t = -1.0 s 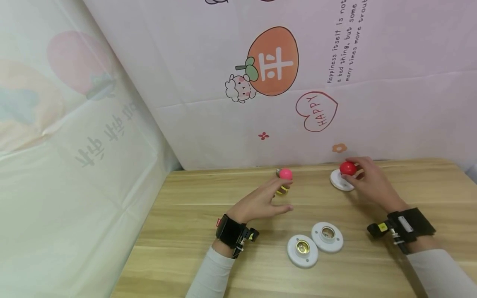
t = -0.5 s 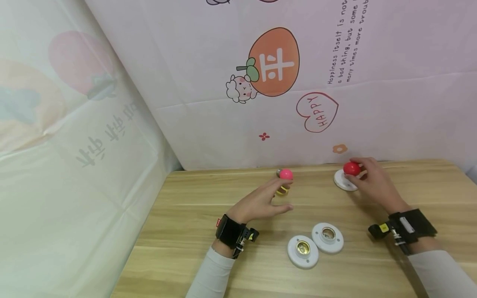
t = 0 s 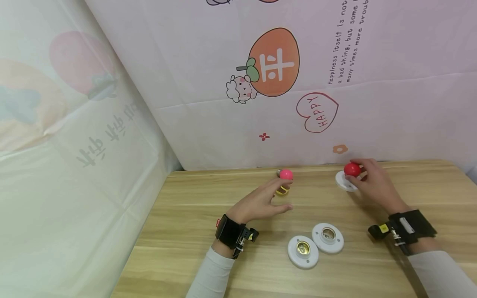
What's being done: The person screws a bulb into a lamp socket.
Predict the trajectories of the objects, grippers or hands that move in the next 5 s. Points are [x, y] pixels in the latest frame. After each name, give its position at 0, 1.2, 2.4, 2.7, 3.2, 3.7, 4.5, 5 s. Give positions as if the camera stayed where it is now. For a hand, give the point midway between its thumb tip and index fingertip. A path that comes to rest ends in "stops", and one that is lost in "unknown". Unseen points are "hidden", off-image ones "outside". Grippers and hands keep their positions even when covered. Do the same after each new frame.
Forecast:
yellow bulb: [282, 190] [282, 190] [282, 190] [282, 190] [282, 190] [282, 190] [290, 193] [292, 194]
left hand: [298, 196] [298, 202] [312, 248] [311, 252] [311, 255] stops
right hand: [353, 170] [334, 168] [302, 182] [295, 187] [289, 189] [287, 192] [292, 197] [293, 197]

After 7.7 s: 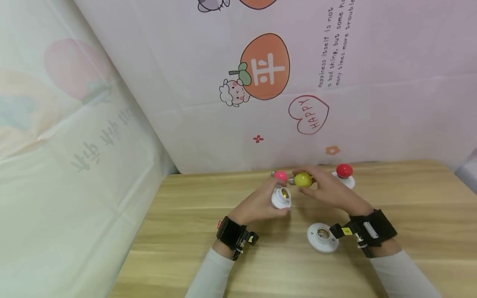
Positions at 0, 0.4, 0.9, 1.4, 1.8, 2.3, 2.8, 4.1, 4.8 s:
yellow bulb: [302, 180] [302, 177] [302, 176] [300, 178] [298, 181] [294, 183] stops
left hand: [293, 199] [293, 193] [292, 189] [290, 190] stops

